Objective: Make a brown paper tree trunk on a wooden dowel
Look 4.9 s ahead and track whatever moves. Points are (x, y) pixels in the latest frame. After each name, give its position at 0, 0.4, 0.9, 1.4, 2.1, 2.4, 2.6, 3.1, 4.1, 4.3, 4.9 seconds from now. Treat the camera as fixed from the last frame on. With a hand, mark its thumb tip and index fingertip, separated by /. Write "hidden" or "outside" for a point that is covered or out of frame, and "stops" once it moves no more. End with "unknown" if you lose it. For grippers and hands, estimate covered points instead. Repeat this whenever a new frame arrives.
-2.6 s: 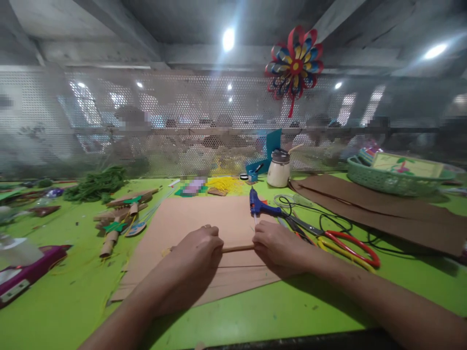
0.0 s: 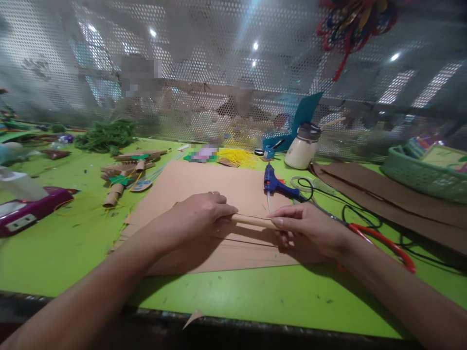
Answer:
rolled brown paper trunk with fringed end: (235, 219) (235, 215) (237, 215) (238, 215) (245, 216) (246, 215) (245, 216) (236, 212) (239, 201) (246, 196) (251, 190)
left hand: (230, 220)/(235, 225) (231, 213)/(238, 217) (229, 218)/(237, 218) (234, 222)/(240, 222) (236, 229)/(252, 217) (236, 228)/(251, 217) (237, 227)/(253, 214) (229, 219)/(244, 192) (97, 181)/(105, 169) unknown
right hand: (271, 224)/(267, 227) (271, 221)/(268, 225) (269, 228)/(255, 214) (271, 226)/(255, 216) (269, 222)/(265, 218) (269, 222)/(266, 219) (269, 223)/(262, 208) (272, 221)/(264, 216) (283, 216)/(276, 206) (283, 211)/(276, 203) (270, 210)/(265, 211)

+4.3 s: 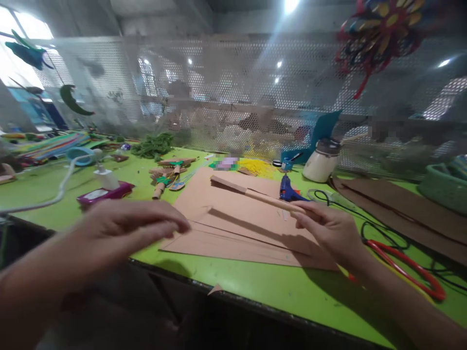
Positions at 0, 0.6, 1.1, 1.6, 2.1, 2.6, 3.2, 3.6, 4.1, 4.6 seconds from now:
blue hot glue gun: (288, 191) (288, 191) (285, 186) (285, 186) (303, 177) (304, 178) (305, 179) (305, 178) (304, 184) (307, 179)
right hand: (294, 213)/(289, 206) (283, 212)/(279, 213) (294, 194)/(293, 192) (293, 193)/(290, 187) (305, 186)/(302, 204) (306, 186)/(307, 206) (307, 188)/(312, 208) (306, 188)/(312, 207) (308, 193)/(314, 211) (309, 188)/(315, 206)

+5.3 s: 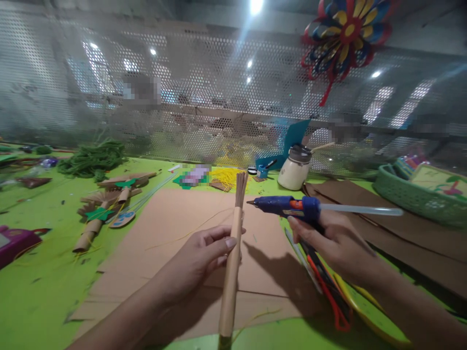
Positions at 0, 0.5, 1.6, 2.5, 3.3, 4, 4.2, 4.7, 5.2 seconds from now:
rolled brown paper trunk with fringed end: (234, 251) (226, 242) (221, 240) (241, 233) (242, 241) (242, 244) (242, 244) (242, 243) (232, 237)
blue hot glue gun: (290, 207) (259, 204) (261, 211) (260, 227) (262, 233) (262, 237) (262, 237) (262, 238) (280, 227)
left hand: (242, 241)/(249, 236) (234, 233)/(242, 224) (230, 227)/(235, 224) (246, 242)/(250, 219) (249, 252)/(255, 239) (252, 255)/(258, 245) (252, 256)/(256, 248) (253, 253)/(256, 247) (237, 240)/(241, 231)
right hand: (291, 222)/(299, 240) (266, 212)/(261, 206) (268, 222)/(264, 216) (266, 244)/(257, 230) (273, 247)/(264, 231) (274, 251)/(265, 234) (275, 251)/(266, 234) (273, 253)/(265, 235) (282, 252)/(279, 229)

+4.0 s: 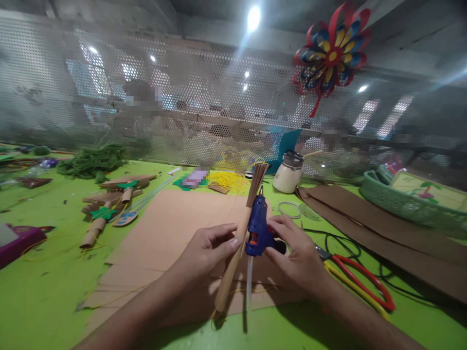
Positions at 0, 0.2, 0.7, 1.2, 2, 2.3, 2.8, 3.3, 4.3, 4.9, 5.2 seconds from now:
rolled brown paper trunk with fringed end: (242, 235) (242, 235) (242, 235) (233, 230) (236, 228) (238, 231) (233, 225) (214, 216) (215, 271) (215, 274) (215, 276)
blue hot glue gun: (258, 231) (259, 231) (258, 232) (274, 220) (263, 217) (256, 217) (263, 209) (254, 222) (259, 226) stops
left hand: (250, 243)/(255, 237) (250, 243)/(254, 239) (251, 242)/(253, 239) (237, 232)/(241, 226) (237, 233)/(243, 227) (239, 236)/(244, 226) (237, 230)/(239, 217) (223, 217)/(221, 211) (206, 284)/(217, 274) (208, 273)/(212, 271) (212, 273)/(213, 276)
right hand: (269, 244)/(262, 228) (270, 244)/(262, 228) (269, 246)/(261, 229) (276, 243)/(273, 222) (271, 230)/(266, 218) (265, 226)/(257, 217) (267, 222)/(264, 214) (262, 231)/(259, 222) (251, 282)/(243, 272) (248, 282)/(244, 282) (253, 284)/(244, 273)

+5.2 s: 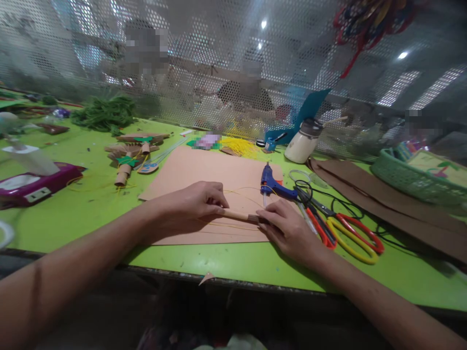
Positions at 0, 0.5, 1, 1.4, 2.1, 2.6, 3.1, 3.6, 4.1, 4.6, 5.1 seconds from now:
left hand: (229, 211)/(228, 216) (227, 212)/(226, 218) (222, 212)/(224, 218) (217, 210)/(215, 219) (233, 213)/(226, 219) (233, 211)/(227, 221) (233, 211)/(227, 223) (234, 211)/(227, 223) (234, 211)/(227, 223) (238, 215)/(228, 224) (236, 213)/(228, 219)
right hand: (264, 223)/(256, 215) (249, 221)/(247, 229) (247, 220)/(247, 228) (240, 216)/(242, 222) (234, 218)/(245, 224) (237, 216)/(246, 226) (237, 217)/(245, 225) (237, 216)/(245, 226) (237, 217)/(246, 226) (240, 216)/(246, 224) (256, 199)/(255, 210)

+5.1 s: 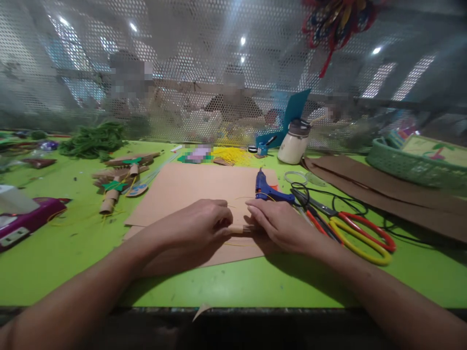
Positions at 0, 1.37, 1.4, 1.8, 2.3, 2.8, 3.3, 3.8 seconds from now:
rolled brown paper trunk with fringed end: (233, 229) (214, 191) (216, 192) (232, 203) (217, 192) (199, 195) (200, 177) (221, 163)
thin yellow string: hidden (227, 237) (229, 237) (255, 208) (307, 158) (393, 99) (455, 229) (297, 161)
left hand: (231, 228)/(224, 236) (217, 186)/(224, 193) (218, 187)/(227, 194) (235, 199)/(240, 207) (219, 193)/(219, 199) (206, 198)/(204, 211) (211, 186)/(209, 178) (214, 167)/(218, 153)
right hand: (251, 210)/(252, 221) (280, 171)/(278, 154) (278, 171)/(277, 154) (254, 200)/(247, 189) (317, 155)/(306, 159) (401, 100)/(363, 115) unknown

